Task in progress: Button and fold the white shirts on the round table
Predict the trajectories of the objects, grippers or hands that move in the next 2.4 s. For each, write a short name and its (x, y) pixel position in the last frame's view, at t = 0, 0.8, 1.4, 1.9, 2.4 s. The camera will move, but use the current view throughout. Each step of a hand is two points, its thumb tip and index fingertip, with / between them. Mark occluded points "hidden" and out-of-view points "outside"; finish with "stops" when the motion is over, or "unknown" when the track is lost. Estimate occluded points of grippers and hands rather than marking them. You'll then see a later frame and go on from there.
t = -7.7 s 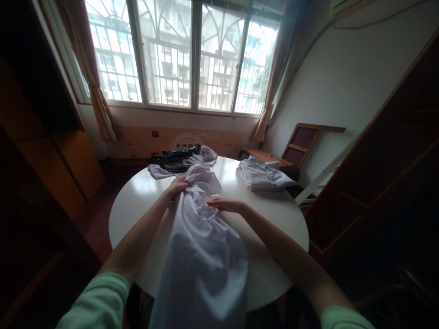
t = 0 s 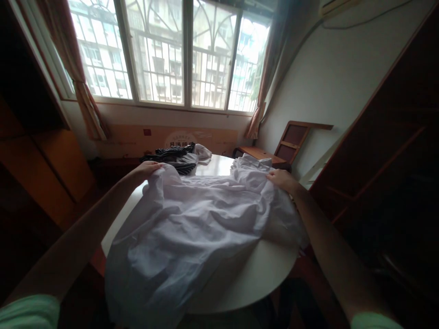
left hand: (165, 167)/(164, 170) (179, 190)/(178, 181) (173, 186)/(177, 182) (161, 180)/(160, 178) (163, 226)/(155, 226)
right hand: (264, 177)/(267, 184) (211, 198)/(209, 200) unknown

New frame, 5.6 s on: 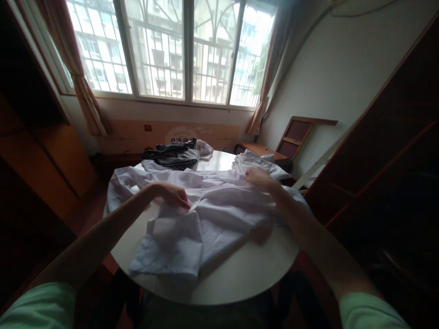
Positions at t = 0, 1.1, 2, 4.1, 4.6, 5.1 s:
left hand: (190, 205)/(181, 205) (195, 156)/(192, 156) (200, 186)/(199, 180) (205, 187)/(209, 182) stops
right hand: (246, 180)/(247, 182) (234, 158)/(236, 156) (271, 186)/(270, 190) unknown

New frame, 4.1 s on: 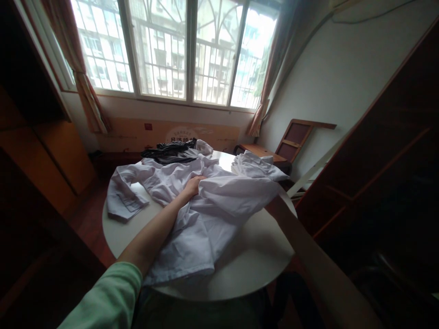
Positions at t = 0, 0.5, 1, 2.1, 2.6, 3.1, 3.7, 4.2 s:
white button-up shirt: (202, 208) (204, 209) (204, 211) (205, 218) (204, 218) (209, 235) (206, 236) (205, 239)
left hand: (205, 186)/(209, 181) (203, 185)/(207, 182) (202, 185)/(206, 182) (196, 177)/(199, 170) unknown

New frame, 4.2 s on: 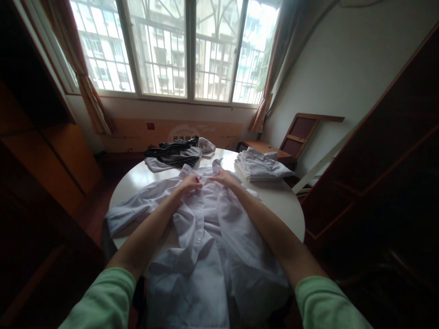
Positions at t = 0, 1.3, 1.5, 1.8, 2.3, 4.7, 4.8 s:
left hand: (201, 186)/(199, 184) (206, 177)/(207, 178) (208, 179)/(210, 180) (208, 177)/(210, 177) (208, 177)/(208, 176) (207, 179)/(205, 179) (206, 179)/(205, 179)

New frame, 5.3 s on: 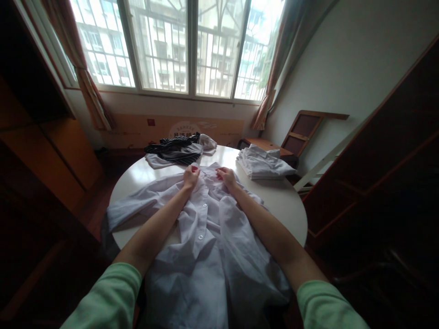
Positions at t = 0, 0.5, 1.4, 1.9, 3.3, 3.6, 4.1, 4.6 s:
white button-up shirt: (209, 236) (209, 235) (213, 223) (211, 226) (208, 230) stops
left hand: (199, 171)/(197, 169) (191, 174)/(188, 174) (196, 148)/(197, 148) (208, 171)/(211, 170) (206, 177)/(208, 178) (205, 179)/(208, 179) (209, 182)/(210, 181) (210, 174)/(211, 174)

